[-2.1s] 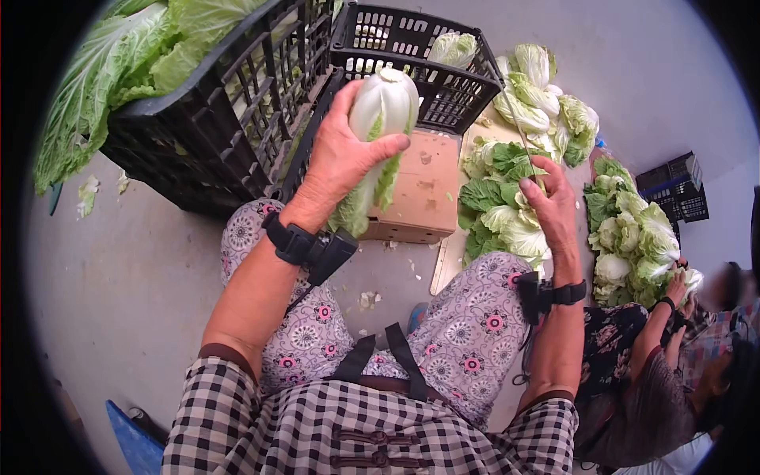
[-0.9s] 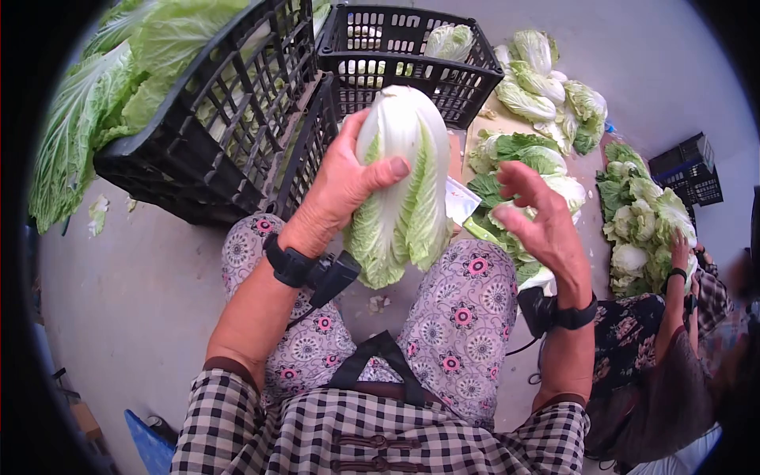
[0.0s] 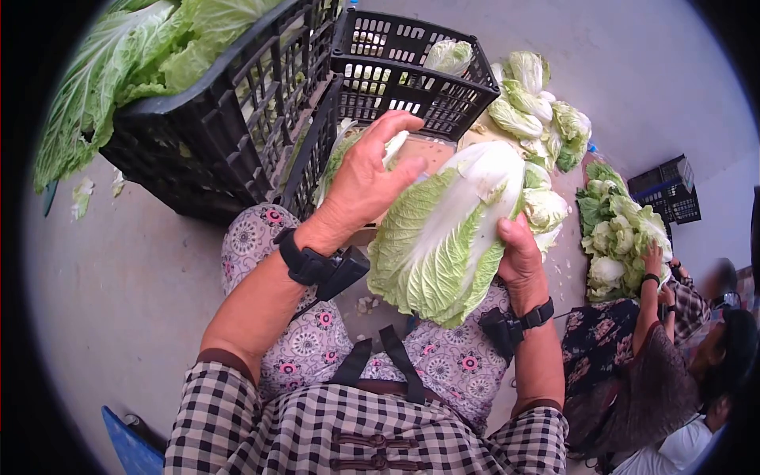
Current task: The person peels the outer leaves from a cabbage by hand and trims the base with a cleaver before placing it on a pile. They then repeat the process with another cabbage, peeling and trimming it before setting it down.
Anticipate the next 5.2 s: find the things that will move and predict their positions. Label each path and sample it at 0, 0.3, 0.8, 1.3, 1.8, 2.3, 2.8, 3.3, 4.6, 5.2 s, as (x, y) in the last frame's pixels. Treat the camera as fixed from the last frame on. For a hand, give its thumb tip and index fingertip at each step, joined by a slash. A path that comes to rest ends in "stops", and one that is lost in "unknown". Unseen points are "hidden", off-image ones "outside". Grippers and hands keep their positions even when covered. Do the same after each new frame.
large napa cabbage: (449, 232) (448, 238) (451, 230) (447, 229) (443, 233) (441, 224) (441, 218) (443, 224) (428, 211) (464, 194)
left hand: (430, 167)/(419, 127) (432, 169)/(435, 165) (440, 196)/(445, 162) (461, 198)/(440, 145) (439, 180)/(446, 148) (450, 180)/(456, 164) (446, 176)/(443, 161) (466, 225)/(451, 164) (451, 205)/(439, 153) (474, 211)/(447, 133)
right hand: (503, 220)/(479, 189) (491, 234)/(466, 197) (505, 211)/(483, 185) (466, 229)/(459, 186) (484, 226)/(466, 189) (483, 203)/(470, 184) (487, 200)/(476, 177) (464, 228)/(458, 194) (471, 211)/(474, 173) (463, 227)/(453, 200)

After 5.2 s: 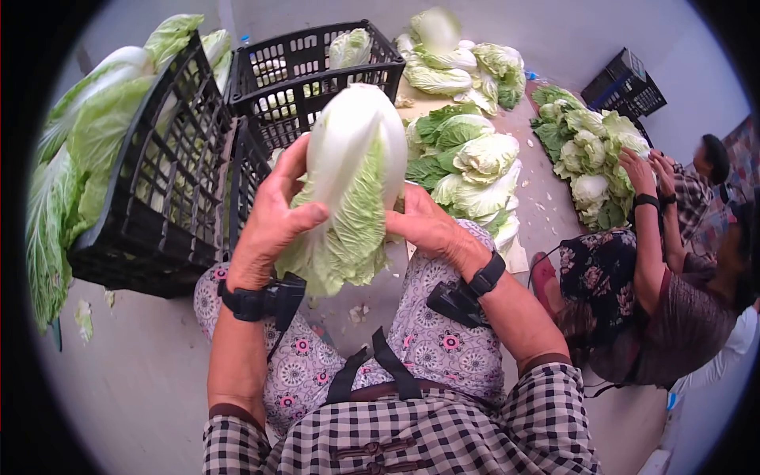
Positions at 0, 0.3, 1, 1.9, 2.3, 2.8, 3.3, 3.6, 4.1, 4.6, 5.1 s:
large napa cabbage: (348, 188) (367, 177) (360, 208) (361, 200) (370, 191) (382, 178) (467, 128) (478, 127) (475, 133) stops
left hand: (331, 209)/(316, 137) (350, 201)/(332, 162) (322, 176)/(343, 179) (331, 180)/(331, 166) (335, 182)/(335, 166) (337, 177)/(338, 163) (341, 187)/(343, 177) (346, 194)/(348, 184) (364, 204)/(363, 197) (360, 206)/(361, 199) (347, 199)/(348, 193)
right hand: (365, 219)/(353, 195) (382, 192)/(367, 173) (391, 173)/(370, 179) (386, 180)/(363, 176) (386, 188)/(372, 171) (395, 181)/(386, 161) (479, 133)/(477, 121) (490, 129)/(490, 124) (488, 131)/(486, 133) (492, 142)/(503, 140) (482, 170)/(480, 164)

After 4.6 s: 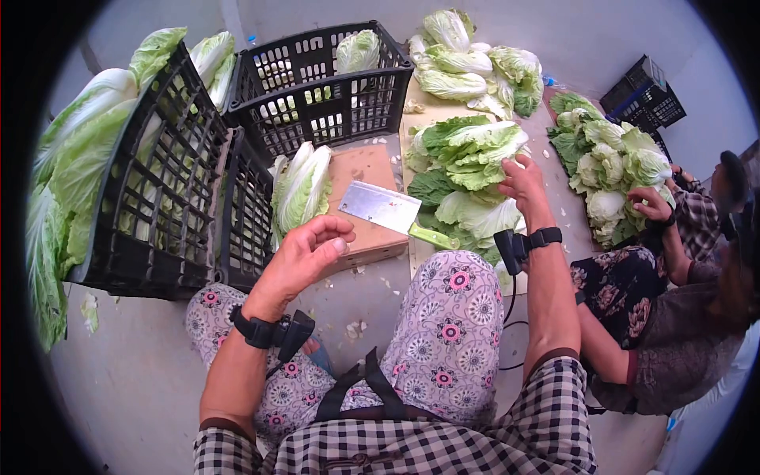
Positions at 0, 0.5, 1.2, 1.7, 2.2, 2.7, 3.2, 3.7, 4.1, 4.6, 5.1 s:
pair of small napa cabbages: (302, 188) (302, 188) (307, 186) (312, 195) (341, 182) (359, 255) (358, 257) (343, 273) (341, 251) (339, 267) (342, 263)
left hand: (345, 241)/(349, 229) (335, 228)/(339, 218) (302, 202)/(275, 182) (309, 204)/(302, 190) (328, 213)/(322, 170) (356, 293)/(349, 222) (351, 284)/(336, 226) (341, 234)/(342, 202) (326, 245)/(322, 195) (357, 278)/(347, 209) (364, 271)/(351, 212)
right hand: (503, 160)/(516, 157) (490, 193)/(488, 184) (444, 235)/(443, 223) (445, 229)/(442, 220) (489, 221)/(491, 183) (395, 248)/(401, 177) (401, 233)/(397, 196) (389, 239)/(384, 207) (397, 222)/(402, 188) (363, 256)/(372, 196) (363, 255)/(376, 195)

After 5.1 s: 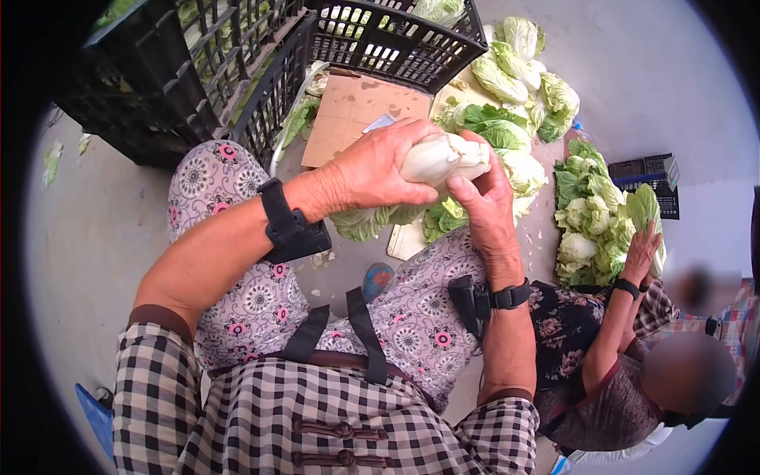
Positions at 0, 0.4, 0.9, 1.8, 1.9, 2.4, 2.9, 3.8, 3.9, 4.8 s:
pair of small napa cabbages: (422, 176) (421, 183) (427, 176) (444, 207) (445, 202) (435, 187) (427, 202) (426, 181) (430, 184) (414, 176)
left hand: (431, 195)/(445, 134) (436, 198)/(447, 132) (418, 159)/(430, 107) (456, 200)/(447, 136) (453, 199)/(443, 135) (431, 162)/(426, 114) (430, 190)/(432, 144) (446, 192)/(444, 126) (450, 207)/(452, 131) (429, 203)/(446, 135)
right hand: (450, 178)/(468, 134) (453, 173)/(469, 133) (468, 171)/(473, 146) (464, 183)/(460, 152) (465, 181)/(463, 149) (463, 171)/(472, 141) (458, 175)/(455, 138) (456, 170)/(456, 141) (457, 174)/(453, 143) (475, 167)/(473, 152)

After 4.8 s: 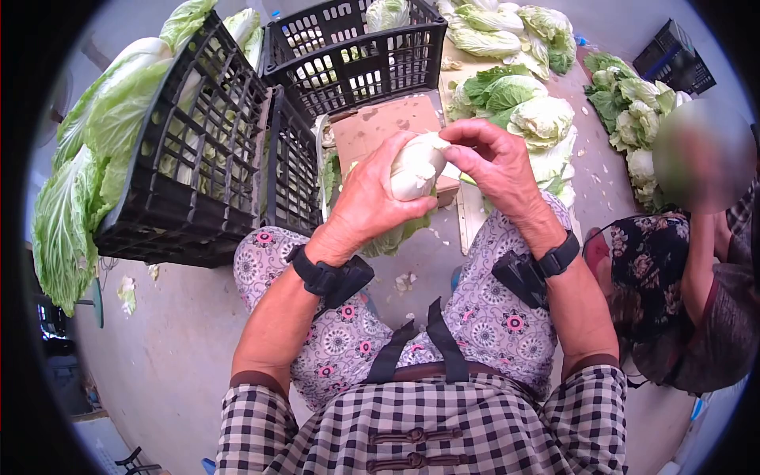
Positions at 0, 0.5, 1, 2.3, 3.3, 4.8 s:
pair of small napa cabbages: (401, 188) (426, 206) (433, 201) (428, 199) (429, 195) (416, 191)
left hand: (430, 203)/(414, 135) (444, 207)/(435, 150) (450, 203)/(418, 131) (419, 179)/(397, 115) (433, 182)/(402, 124) (434, 198)/(406, 126)
right hand: (448, 150)/(444, 136) (439, 174)/(435, 136) (435, 170)/(432, 136) (434, 191)/(427, 140) (432, 196)/(427, 137) (434, 181)/(430, 132)

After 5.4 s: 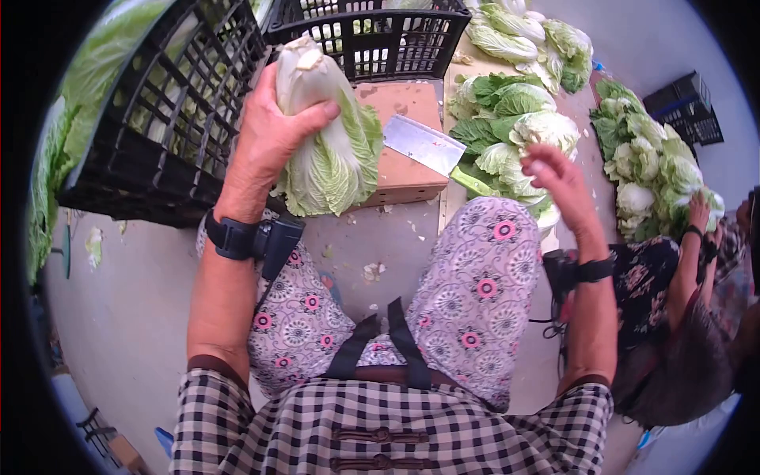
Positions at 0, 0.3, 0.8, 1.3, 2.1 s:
cleaver with green handle: (430, 150) (430, 147) (458, 94) (347, 130) (344, 147)
pair of small napa cabbages: (323, 128) (336, 136) (341, 123) (351, 199) (347, 219)
left hand: (335, 108)/(309, 65) (352, 123)/(322, 79) (367, 130)/(334, 71) (382, 144)/(381, 104) (365, 142)/(349, 88)
right hand: (533, 165)/(529, 150) (471, 189)/(474, 166) (479, 156)/(483, 144) (457, 192)/(469, 160) (463, 190)/(470, 180)

